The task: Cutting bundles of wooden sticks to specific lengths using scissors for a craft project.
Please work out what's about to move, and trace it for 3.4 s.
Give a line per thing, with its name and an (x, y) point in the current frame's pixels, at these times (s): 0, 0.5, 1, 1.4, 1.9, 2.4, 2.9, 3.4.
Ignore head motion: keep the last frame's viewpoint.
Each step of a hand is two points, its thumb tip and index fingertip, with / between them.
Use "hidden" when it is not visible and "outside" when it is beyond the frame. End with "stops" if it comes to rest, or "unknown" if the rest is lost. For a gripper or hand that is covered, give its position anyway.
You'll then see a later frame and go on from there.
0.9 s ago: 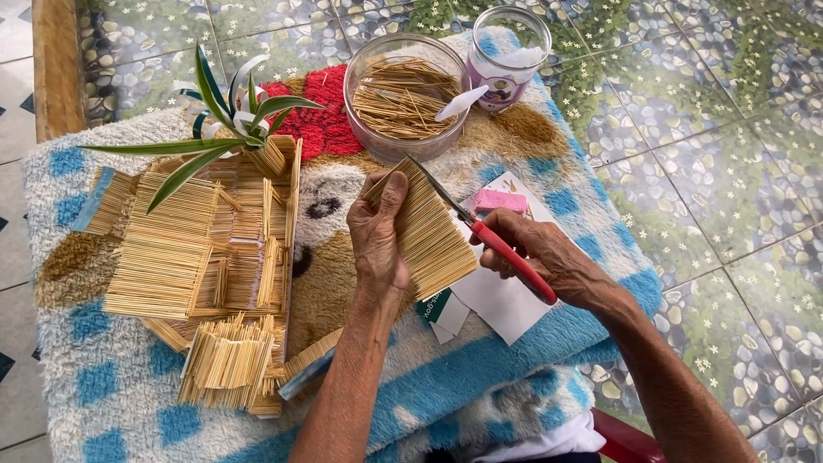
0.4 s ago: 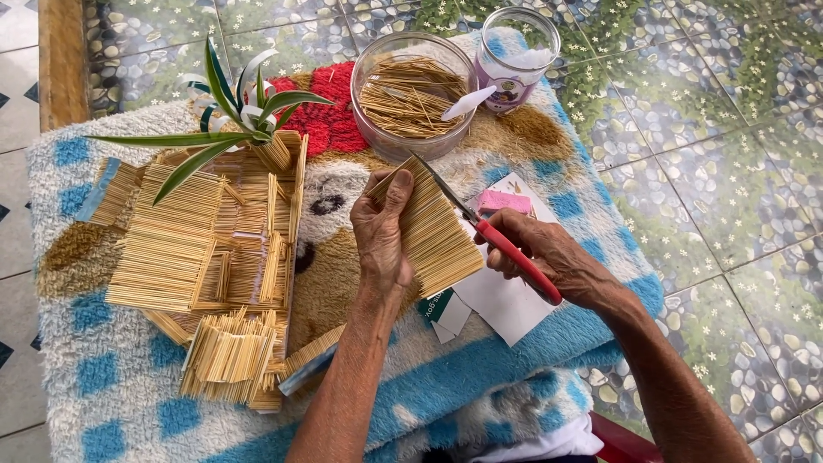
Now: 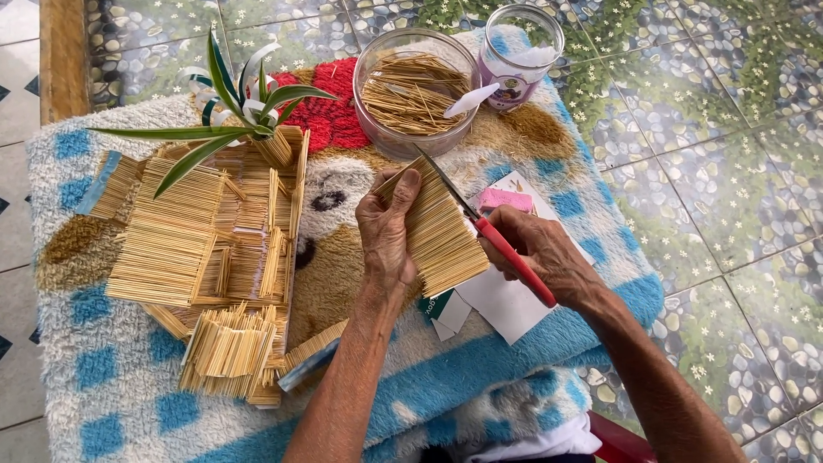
panel of thin wooden sticks: (435, 226) (430, 228) (437, 228) (456, 241) (441, 216) (450, 196) (442, 185) (417, 177)
red-handled scissors: (489, 231) (481, 235) (482, 232) (496, 233) (533, 251) (539, 260) stops
left hand: (420, 168)/(417, 177) (423, 170)/(417, 182) (415, 170)/(416, 179) (443, 184)/(443, 189) (419, 179)/(414, 172) (401, 169)/(410, 163) (395, 181)/(402, 161) (415, 172)/(408, 159)
right hand: (483, 252)/(480, 238) (475, 258)/(474, 243) (478, 255)/(475, 238) (489, 255)/(491, 244) (530, 269)/(543, 252) (546, 247)/(554, 226) (497, 186)/(496, 183) (571, 159)/(571, 159)

